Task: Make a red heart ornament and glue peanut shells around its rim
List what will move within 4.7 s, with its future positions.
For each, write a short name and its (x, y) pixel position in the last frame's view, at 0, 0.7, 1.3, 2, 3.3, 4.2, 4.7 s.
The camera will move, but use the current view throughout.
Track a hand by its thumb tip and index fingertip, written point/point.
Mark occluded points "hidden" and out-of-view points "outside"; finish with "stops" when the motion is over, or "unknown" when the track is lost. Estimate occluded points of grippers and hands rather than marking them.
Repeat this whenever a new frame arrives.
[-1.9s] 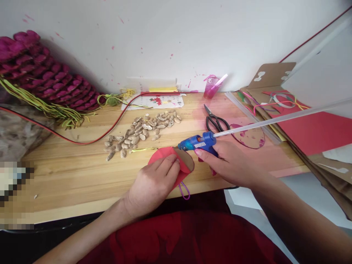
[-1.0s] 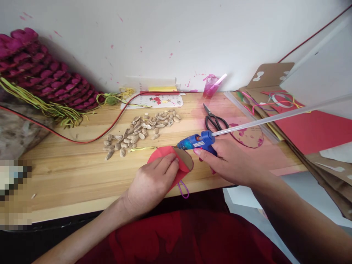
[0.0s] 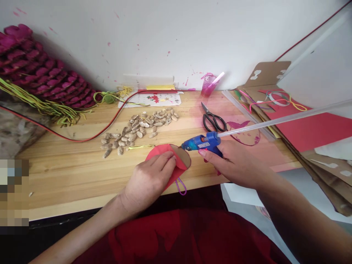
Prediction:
blue hot glue gun: (207, 143) (213, 147) (218, 149) (223, 155) (222, 165) (232, 156) (228, 151)
left hand: (169, 167)/(174, 162) (169, 167)/(175, 161) (168, 166)/(174, 163) (171, 166)/(174, 164) (170, 166)/(174, 162) (170, 167)/(177, 153) (177, 170)/(181, 151)
right hand: (202, 150)/(217, 163) (207, 154)/(221, 167) (210, 157)/(229, 174) (216, 163)/(232, 178) (216, 174)/(223, 187) (223, 165)/(233, 182) (224, 150)/(215, 161)

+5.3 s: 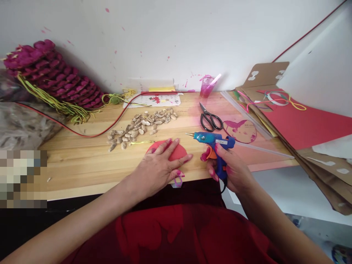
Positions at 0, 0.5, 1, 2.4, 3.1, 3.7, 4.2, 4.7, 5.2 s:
blue hot glue gun: (218, 144) (220, 143) (221, 142) (234, 139) (248, 138) (251, 138) (248, 136) stops
red and white cardboard heart ornament: (167, 156) (167, 159) (167, 157) (166, 159) (165, 157) (165, 157) (166, 157) (162, 163) (163, 163)
left hand: (178, 170)/(192, 156) (169, 164)/(175, 149) (169, 164)/(178, 147) (178, 171)/(190, 158) (180, 168)/(187, 152) (180, 168)/(188, 155) (179, 168)/(189, 156) (160, 179)/(171, 162) (151, 186)/(161, 172)
right hand: (216, 143)/(208, 153) (223, 140)/(212, 150) (223, 141)/(213, 148) (236, 134)/(226, 139) (246, 137)/(249, 132) (240, 139)/(245, 147) (242, 137)/(248, 154) (207, 161)/(200, 162) (147, 184)/(157, 146)

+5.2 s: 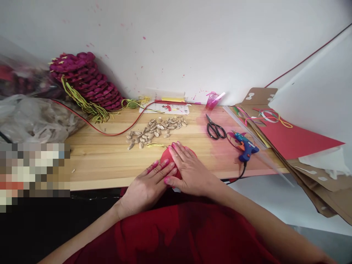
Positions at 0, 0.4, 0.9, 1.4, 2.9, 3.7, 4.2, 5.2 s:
red and white cardboard heart ornament: (177, 163) (177, 163) (187, 133) (161, 107) (160, 107) (162, 108) (148, 98) (145, 98)
black scissors: (214, 128) (214, 128) (214, 128) (212, 124) (186, 114) (191, 112) (180, 118) (175, 127)
left hand: (165, 184)/(176, 171) (167, 183)/(178, 174) (171, 118)/(177, 114) (162, 109)/(162, 103) (164, 113)/(159, 105) (166, 113)/(161, 105) (147, 99)/(143, 93) (144, 97)/(138, 91)
right hand: (165, 180)/(171, 148) (182, 183)/(191, 153) (205, 135)/(199, 137) (206, 128)/(210, 127) (173, 113)/(177, 117) (176, 108)/(180, 113) (169, 118)/(176, 125) (164, 126)/(174, 134)

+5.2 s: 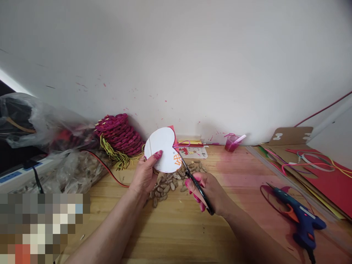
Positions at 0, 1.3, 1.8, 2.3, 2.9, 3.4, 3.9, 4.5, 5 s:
left hand: (162, 152)/(158, 143) (163, 151)/(158, 143) (166, 153)/(159, 143) (165, 153)/(160, 144) (166, 154)/(161, 145) (166, 153)/(162, 145) (168, 155)/(163, 146) stops

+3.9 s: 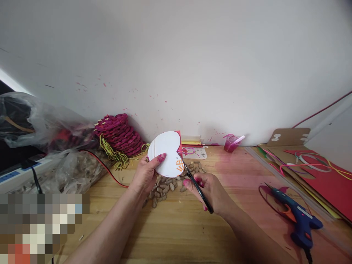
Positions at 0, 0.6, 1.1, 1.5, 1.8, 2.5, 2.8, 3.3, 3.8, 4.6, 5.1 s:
red and white cardboard heart ornament: (166, 154) (166, 154) (168, 155) (168, 156) (168, 156) (167, 157) (176, 165) (179, 166) stops
black scissors: (195, 183) (196, 183) (197, 182) (197, 183) (196, 182) (199, 170) (201, 175) stops
left hand: (168, 155)/(163, 146) (168, 155)/(164, 147) (169, 156)/(164, 147) (169, 156)/(165, 148) (169, 156)/(166, 148) (168, 155)/(165, 149) (180, 163)/(175, 155) (184, 167)/(177, 156) (182, 166)/(175, 155) (181, 164)/(172, 153) (185, 167)/(176, 155)
right hand: (182, 185)/(199, 191) (182, 184)/(195, 193) (182, 183)/(194, 193) (182, 184)/(196, 192) (182, 183)/(196, 192) (191, 168)/(194, 178) (189, 171)/(196, 181) stops

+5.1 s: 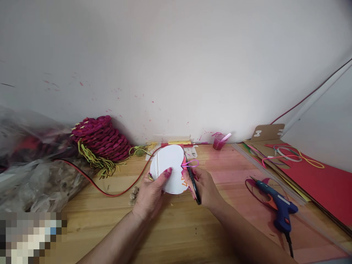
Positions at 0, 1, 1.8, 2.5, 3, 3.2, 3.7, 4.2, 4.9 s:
red and white cardboard heart ornament: (168, 169) (164, 167) (162, 166) (161, 166) (161, 167) (161, 167) (160, 166) (159, 166) (157, 164)
left hand: (174, 168)/(165, 157) (167, 164)/(160, 154) (164, 163)/(159, 159) (163, 163)/(159, 158) (163, 163)/(159, 155) (163, 163)/(158, 156) (163, 162)/(159, 155) (163, 162)/(157, 154) (160, 161)/(155, 156)

